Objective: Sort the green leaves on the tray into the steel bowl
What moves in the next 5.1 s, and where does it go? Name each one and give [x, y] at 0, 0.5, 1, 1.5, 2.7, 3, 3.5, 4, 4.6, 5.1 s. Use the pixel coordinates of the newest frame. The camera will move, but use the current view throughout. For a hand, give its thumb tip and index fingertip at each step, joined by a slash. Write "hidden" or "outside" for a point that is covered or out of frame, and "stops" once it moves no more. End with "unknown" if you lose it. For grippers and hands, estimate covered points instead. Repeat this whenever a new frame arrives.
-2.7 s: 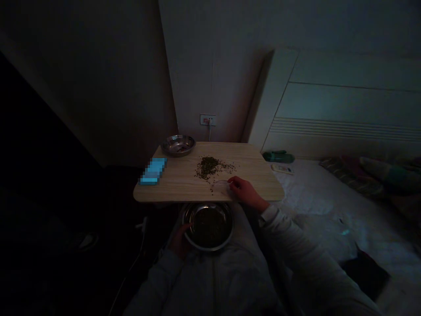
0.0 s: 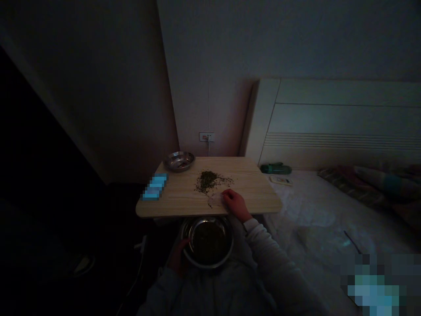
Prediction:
clear plastic scraper: [216, 198] [214, 202] [213, 205] [221, 195] [223, 193] stops
right hand: [225, 196]/[221, 196] [223, 198]/[218, 197] [221, 204]/[216, 202] [230, 194]/[227, 193] [231, 193]/[227, 193] [228, 192]/[224, 192] [229, 192]/[225, 191] [229, 192]/[225, 191] [232, 189]/[228, 187] [231, 190]/[226, 191]

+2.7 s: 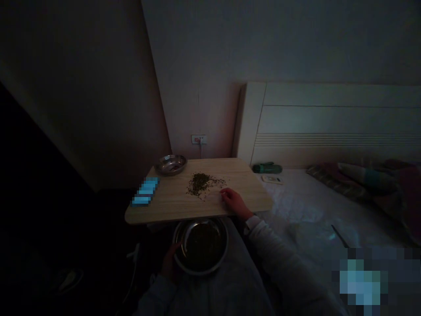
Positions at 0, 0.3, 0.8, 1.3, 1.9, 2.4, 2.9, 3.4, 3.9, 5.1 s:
clear plastic scraper: [214, 195] [212, 195] [214, 195] [214, 195] [216, 191] [214, 192] [215, 192] [212, 193] [211, 193] [203, 197]
right hand: [222, 195]/[219, 194] [220, 194]/[217, 194] [221, 194]/[217, 193] [221, 194]/[218, 193] [224, 190]/[220, 189] [223, 192]/[218, 193] [224, 192]/[219, 193] [223, 194]/[217, 193] [221, 196]/[215, 194] [214, 203]/[206, 197]

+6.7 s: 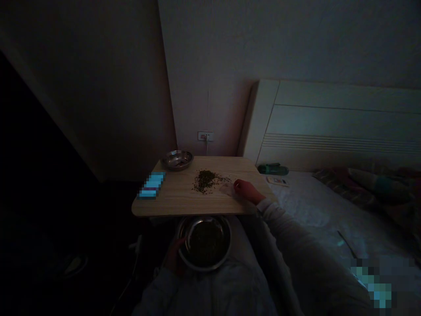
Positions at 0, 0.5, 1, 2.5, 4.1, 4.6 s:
clear plastic scraper: [227, 188] [228, 181] [221, 188] [215, 199] [223, 190] [223, 184]
large steel bowl with green leaves: [205, 242] [205, 245] [206, 244] [213, 242] [208, 243] [209, 244]
right hand: [236, 187]/[233, 188] [236, 179]/[232, 179] [228, 186]/[224, 185] [222, 195]/[219, 195] [229, 190]/[226, 190] [230, 186]/[227, 182]

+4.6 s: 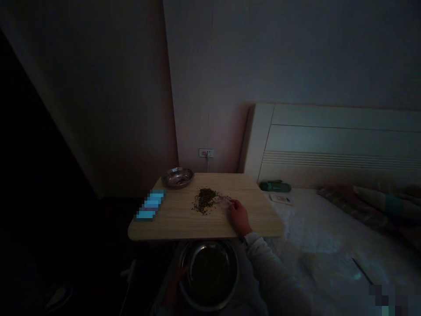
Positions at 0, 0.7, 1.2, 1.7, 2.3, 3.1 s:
clear plastic scraper: [224, 203] [221, 207] [220, 206] [220, 207] stops

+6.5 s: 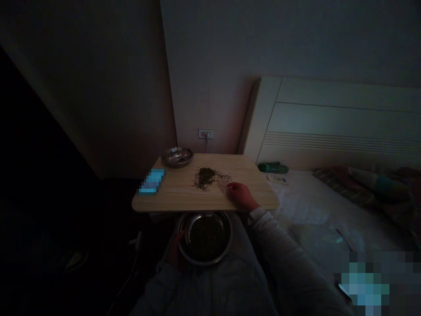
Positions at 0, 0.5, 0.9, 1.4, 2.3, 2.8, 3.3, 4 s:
clear plastic scraper: [224, 185] [226, 179] [217, 178] [209, 180] [204, 186] [196, 185] [195, 190] [201, 201]
right hand: [231, 190]/[226, 187] [236, 181]/[230, 181] [225, 181]/[221, 175] [218, 183]/[213, 179] [213, 187]/[208, 186] [204, 186]/[200, 184] [205, 191]/[199, 189] [211, 200]/[205, 200]

